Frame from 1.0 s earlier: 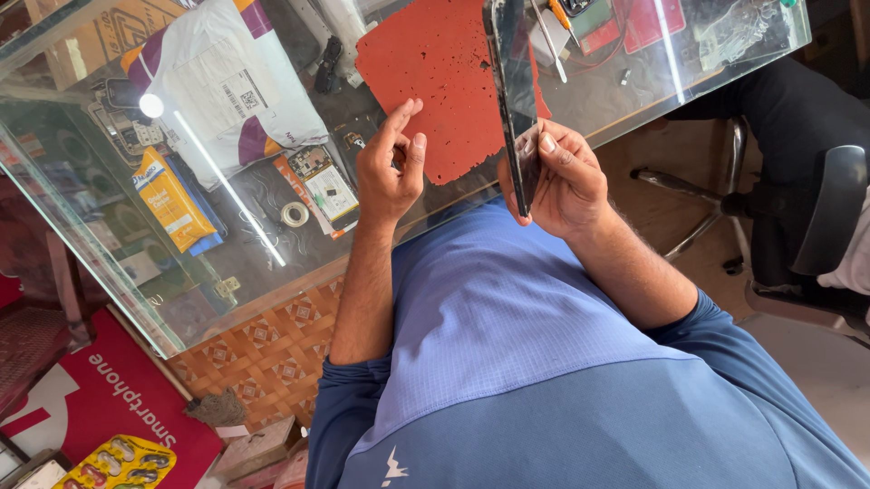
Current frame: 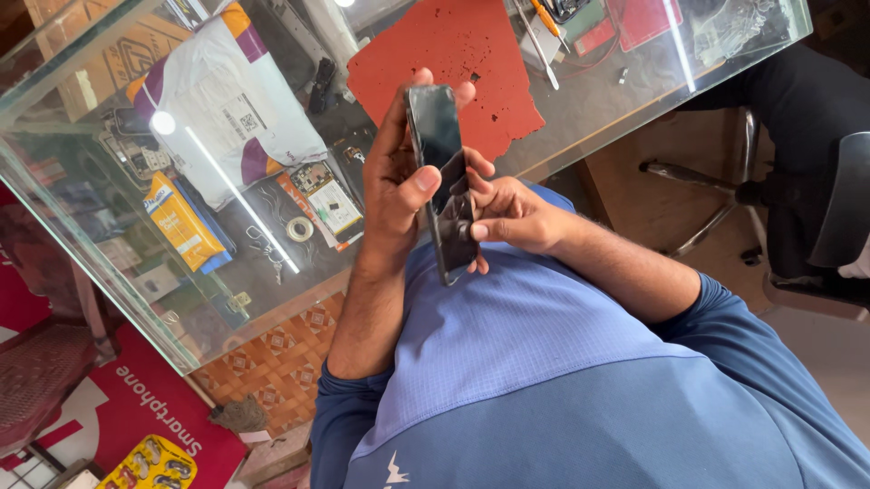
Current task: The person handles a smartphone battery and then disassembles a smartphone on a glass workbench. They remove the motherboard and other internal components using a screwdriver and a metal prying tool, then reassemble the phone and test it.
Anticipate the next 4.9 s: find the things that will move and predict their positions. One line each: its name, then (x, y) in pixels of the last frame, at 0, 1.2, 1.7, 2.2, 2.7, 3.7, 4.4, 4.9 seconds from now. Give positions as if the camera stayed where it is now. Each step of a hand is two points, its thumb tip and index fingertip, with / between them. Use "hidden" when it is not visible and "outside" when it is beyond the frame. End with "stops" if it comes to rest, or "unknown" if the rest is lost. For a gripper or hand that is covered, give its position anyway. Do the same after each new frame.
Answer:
black smartphone display assembly: (442, 183) (475, 160) (478, 154) (487, 150) (484, 145) (480, 162) (486, 180) (436, 121)
left hand: (436, 171)/(421, 77) (475, 135)/(442, 60) (498, 161)/(453, 57) (517, 165)/(472, 68) (517, 163)/(476, 73) (484, 151)/(456, 65) (461, 171)/(478, 85) (404, 120)/(416, 45)
right hand: (476, 229)/(458, 236) (509, 205)/(452, 204) (511, 192)/(460, 189) (524, 131)/(507, 112) (516, 130)/(503, 116) (520, 160)/(492, 130) (521, 148)/(497, 110) (459, 185)/(487, 83)

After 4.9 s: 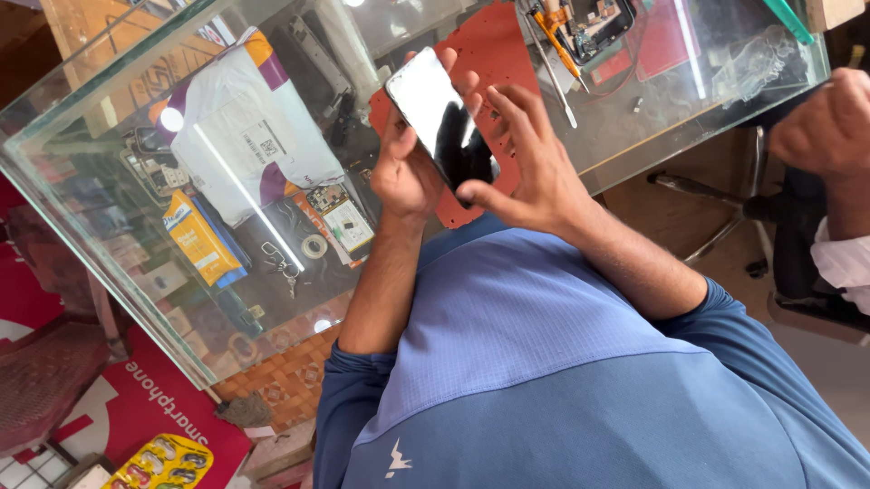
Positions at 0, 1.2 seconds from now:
black smartphone display assembly: (443, 128) (446, 103)
left hand: (412, 127)/(424, 55) (348, 202)/(367, 198)
right hand: (466, 191)/(494, 91) (426, 210)/(443, 204)

